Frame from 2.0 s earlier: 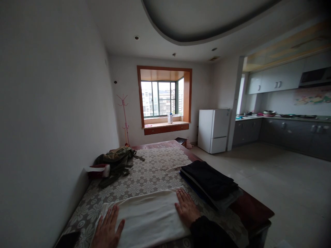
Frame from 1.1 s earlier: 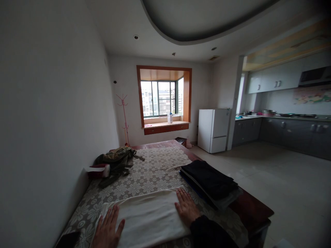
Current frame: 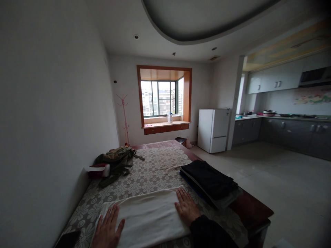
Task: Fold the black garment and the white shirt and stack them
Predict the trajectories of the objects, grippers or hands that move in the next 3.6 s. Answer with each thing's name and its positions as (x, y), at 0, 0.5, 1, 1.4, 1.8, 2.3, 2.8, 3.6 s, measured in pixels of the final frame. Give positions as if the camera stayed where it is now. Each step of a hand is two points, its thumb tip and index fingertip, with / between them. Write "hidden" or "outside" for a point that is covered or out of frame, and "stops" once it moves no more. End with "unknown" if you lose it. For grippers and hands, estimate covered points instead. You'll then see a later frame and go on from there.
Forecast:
left hand: (121, 224)/(118, 210) (122, 223)/(118, 209) (122, 223)/(118, 209) (122, 224)/(117, 210) (122, 224)/(118, 209) (142, 222)/(141, 207) (117, 230)/(114, 215) (146, 222)/(146, 206)
right hand: (176, 203)/(176, 193) (176, 203)/(176, 193) (177, 203)/(176, 193) (177, 203)/(176, 193) (176, 203)/(176, 193) (151, 219)/(150, 204) (174, 209)/(174, 196) (148, 221)/(146, 206)

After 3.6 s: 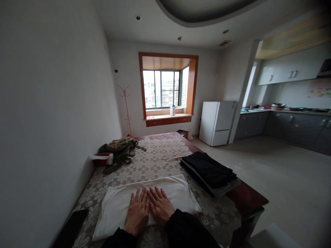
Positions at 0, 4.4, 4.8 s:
white shirt: (148, 204) (160, 201) (161, 203)
left hand: (147, 204)/(148, 191) outside/(184, 229) (145, 236)/(148, 220)
right hand: (149, 204)/(147, 191) (172, 183)/(157, 188) (173, 199)/(170, 181)

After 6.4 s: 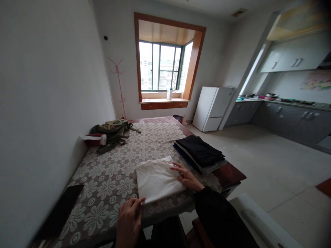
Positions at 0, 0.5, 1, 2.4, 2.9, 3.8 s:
left hand: (141, 205)/(146, 200) (154, 183)/(154, 172) (156, 182)/(153, 170) (155, 181)/(151, 168) (151, 179)/(148, 169) (143, 166)/(137, 162)
right hand: (180, 179)/(170, 170) (162, 175)/(158, 165) stops

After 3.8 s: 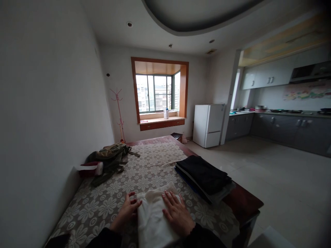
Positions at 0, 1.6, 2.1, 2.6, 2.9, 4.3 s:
white shirt: (159, 217) (162, 215) (159, 213) (158, 220) (155, 220) (192, 162)
left hand: (143, 200)/(135, 194) (145, 221)/(144, 197) (143, 220)/(142, 196) (141, 219)/(143, 194) (139, 217)/(142, 194) (139, 203)/(140, 195)
right hand: (164, 211)/(161, 196) (154, 244)/(150, 233) (169, 220)/(164, 206) (176, 217)/(169, 193) (174, 216)/(167, 205) (200, 163)/(202, 155)

